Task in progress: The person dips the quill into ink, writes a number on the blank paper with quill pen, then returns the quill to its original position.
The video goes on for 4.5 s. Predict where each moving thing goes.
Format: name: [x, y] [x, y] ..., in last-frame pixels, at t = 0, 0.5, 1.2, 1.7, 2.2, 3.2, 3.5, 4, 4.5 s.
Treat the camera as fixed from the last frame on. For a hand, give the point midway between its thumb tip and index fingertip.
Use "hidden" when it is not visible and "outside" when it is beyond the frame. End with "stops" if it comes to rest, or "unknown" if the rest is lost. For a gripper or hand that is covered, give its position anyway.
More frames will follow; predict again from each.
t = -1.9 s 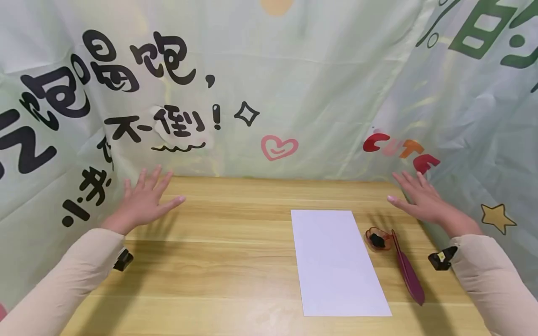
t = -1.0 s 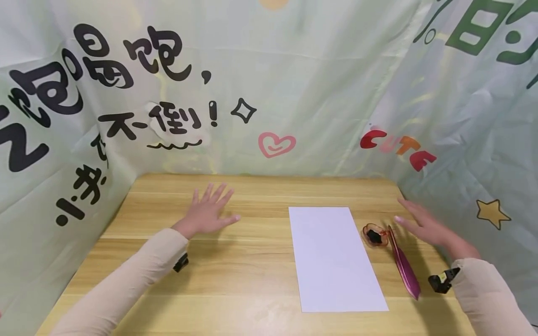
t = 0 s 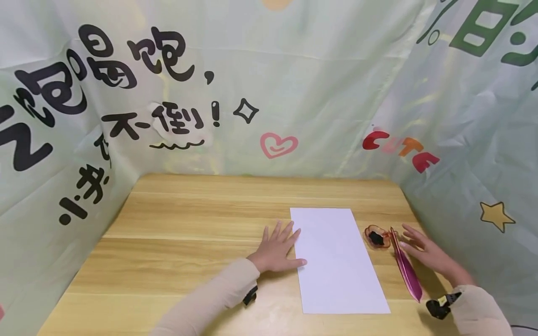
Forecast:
maroon feather quill pen: [405, 267] [405, 267] [405, 267] [405, 267] [405, 267] [402, 267] [397, 266] [395, 262] [403, 251]
right hand: [409, 236] [410, 237] [404, 241] [403, 242] [403, 245] [401, 247] [401, 247] [400, 244] [407, 238]

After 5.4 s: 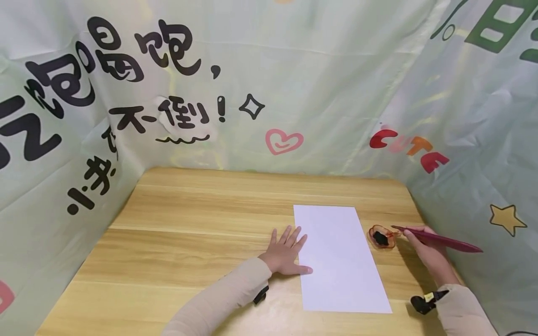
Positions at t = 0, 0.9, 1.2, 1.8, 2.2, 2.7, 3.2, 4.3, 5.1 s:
maroon feather quill pen: [437, 240] [438, 239] [435, 237] [430, 233] [424, 232] stops
right hand: [411, 232] [412, 235] [412, 234] [407, 232] [403, 235] [403, 235] [401, 234] [400, 234] [397, 229]

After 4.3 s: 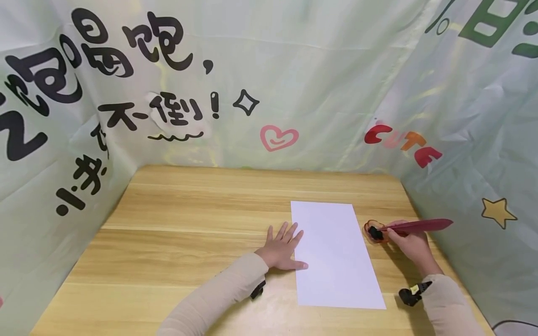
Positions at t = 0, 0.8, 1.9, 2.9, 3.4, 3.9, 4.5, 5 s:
maroon feather quill pen: [417, 226] [417, 223] [379, 213] [370, 220] [369, 221] [367, 218] [365, 216] [363, 215]
right hand: [394, 229] [392, 224] [360, 216] [348, 222] [347, 220] [347, 218] [349, 214] [353, 214]

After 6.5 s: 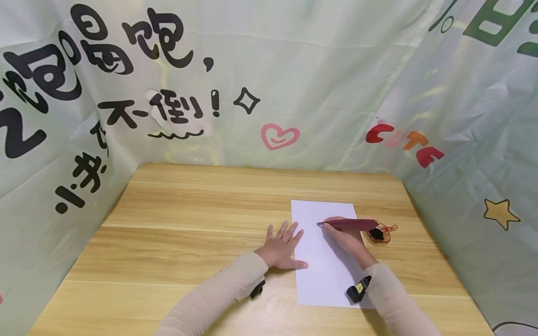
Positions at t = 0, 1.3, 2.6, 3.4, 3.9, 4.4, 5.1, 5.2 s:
maroon feather quill pen: [348, 224] [351, 246] [377, 254] [379, 236] [363, 231] [351, 232] stops
right hand: [330, 224] [329, 252] [352, 263] [355, 239] [342, 235] [330, 237] stops

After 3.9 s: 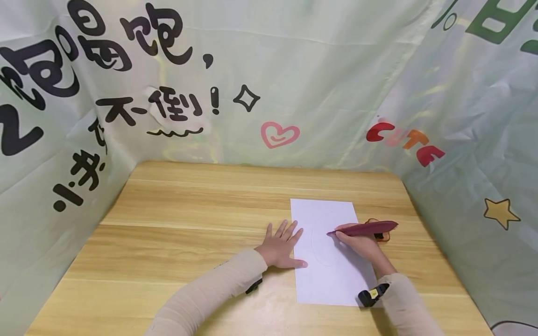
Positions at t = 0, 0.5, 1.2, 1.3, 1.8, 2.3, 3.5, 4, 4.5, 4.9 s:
maroon feather quill pen: [363, 230] [351, 231] [348, 233] [347, 233] [362, 224] [368, 229] [361, 250] [385, 245] [396, 250] [403, 254]
right hand: [341, 233] [329, 236] [326, 238] [326, 237] [337, 225] [349, 223] [363, 222] [390, 219] unknown

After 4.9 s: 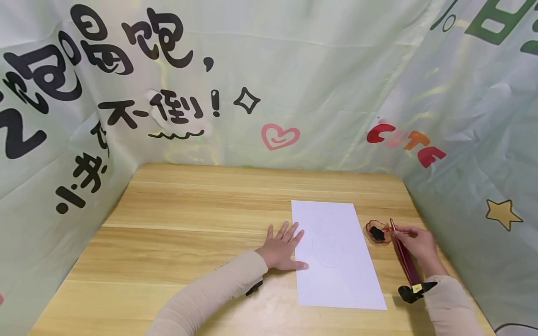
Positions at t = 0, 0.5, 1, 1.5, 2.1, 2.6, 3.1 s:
right hand: [403, 232] [403, 232] [402, 232] [407, 230] [398, 234] [382, 244] [379, 243]

